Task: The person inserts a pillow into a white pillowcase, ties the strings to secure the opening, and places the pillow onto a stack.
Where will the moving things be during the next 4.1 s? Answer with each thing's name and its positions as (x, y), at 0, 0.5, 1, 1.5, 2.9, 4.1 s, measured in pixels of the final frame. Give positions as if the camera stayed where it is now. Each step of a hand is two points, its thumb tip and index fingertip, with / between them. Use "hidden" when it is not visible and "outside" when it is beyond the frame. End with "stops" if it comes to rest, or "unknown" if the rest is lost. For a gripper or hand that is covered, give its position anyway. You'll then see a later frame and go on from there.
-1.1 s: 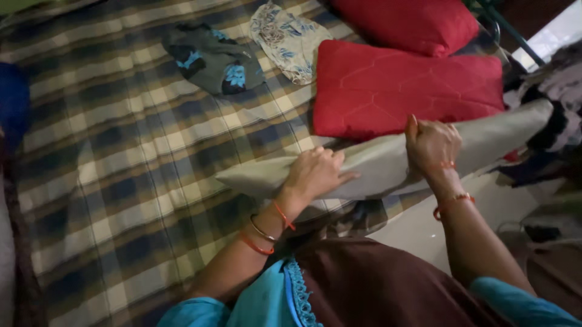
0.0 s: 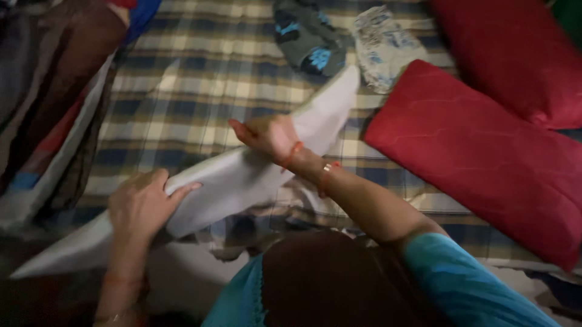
plain white pillow: (218, 186) (214, 177) (165, 158) outside outside outside
left hand: (201, 189)/(162, 193) (172, 175)/(134, 183) (107, 161)/(86, 170) outside outside outside
right hand: (234, 124)/(254, 137) (247, 124)/(251, 122) (190, 85)/(211, 97) outside outside outside

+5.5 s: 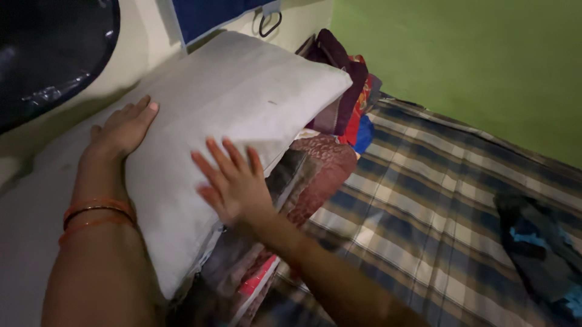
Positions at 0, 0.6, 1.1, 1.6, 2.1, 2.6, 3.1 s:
plain white pillow: (168, 154) (174, 152) (175, 151) (176, 140) (176, 140) hidden hidden
left hand: (154, 106)/(145, 98) (164, 93)/(151, 91) (129, 92)/(126, 97) (180, 124)/(160, 123) (339, 313)/(339, 274) outside outside
right hand: (204, 183)/(200, 149) (285, 110)/(257, 82) (300, 179)/(290, 140) (329, 249)/(323, 231) (370, 312)/(362, 287) outside outside

